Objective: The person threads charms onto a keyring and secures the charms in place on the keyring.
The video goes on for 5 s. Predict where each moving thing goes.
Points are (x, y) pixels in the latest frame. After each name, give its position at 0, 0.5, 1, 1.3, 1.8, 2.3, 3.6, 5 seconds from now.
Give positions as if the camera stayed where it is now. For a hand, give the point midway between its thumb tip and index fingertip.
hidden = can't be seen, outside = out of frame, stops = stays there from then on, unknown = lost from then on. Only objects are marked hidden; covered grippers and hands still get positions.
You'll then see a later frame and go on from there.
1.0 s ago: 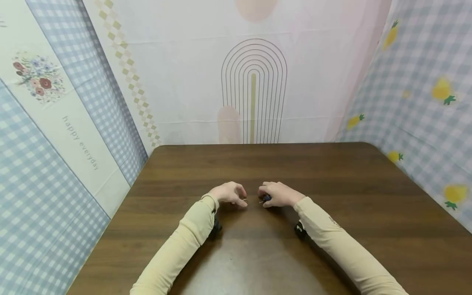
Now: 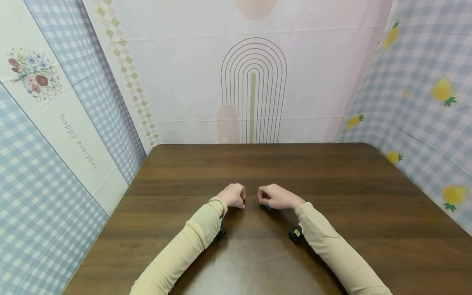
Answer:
gold metal keyring: (244, 202) (243, 200) (247, 192) (249, 178) (252, 168) (253, 169) (257, 168) (256, 165)
small blue charm: (267, 206) (268, 201) (267, 190) (264, 183) (269, 169) (269, 168) (271, 165) (273, 167)
left hand: (245, 203) (244, 203) (251, 189) (252, 179) (253, 166) (254, 166) (257, 166) (256, 162)
right hand: (263, 201) (262, 195) (260, 185) (257, 179) (262, 170) (261, 168) (261, 162) (262, 162)

